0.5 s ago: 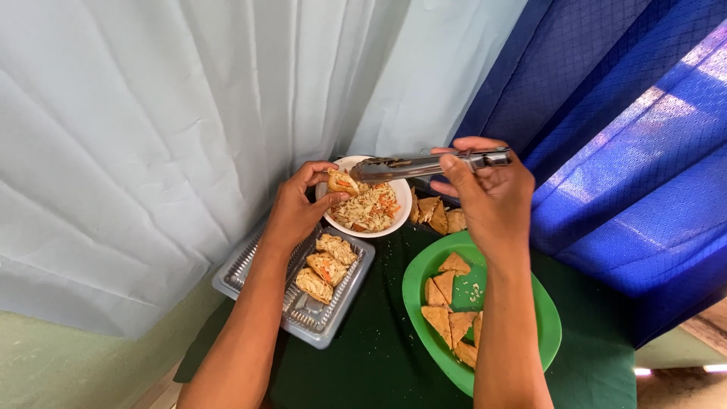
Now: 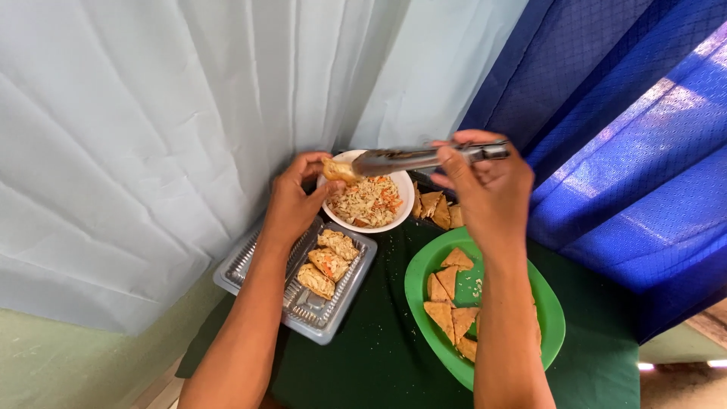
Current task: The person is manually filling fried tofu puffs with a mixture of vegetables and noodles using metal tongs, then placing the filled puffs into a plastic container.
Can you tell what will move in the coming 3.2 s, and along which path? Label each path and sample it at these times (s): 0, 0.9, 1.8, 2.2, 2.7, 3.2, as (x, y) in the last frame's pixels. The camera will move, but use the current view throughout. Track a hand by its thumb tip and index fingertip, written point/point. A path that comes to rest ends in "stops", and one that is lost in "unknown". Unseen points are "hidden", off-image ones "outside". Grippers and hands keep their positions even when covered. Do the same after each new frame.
metal tongs: (429, 157) (428, 163) (430, 160) (414, 168) (433, 158) (429, 170)
right hand: (438, 150)/(452, 138) (439, 154)/(449, 149) (443, 149)/(456, 145) (421, 158)/(433, 153) (454, 144)/(463, 138) (442, 156)/(451, 154)

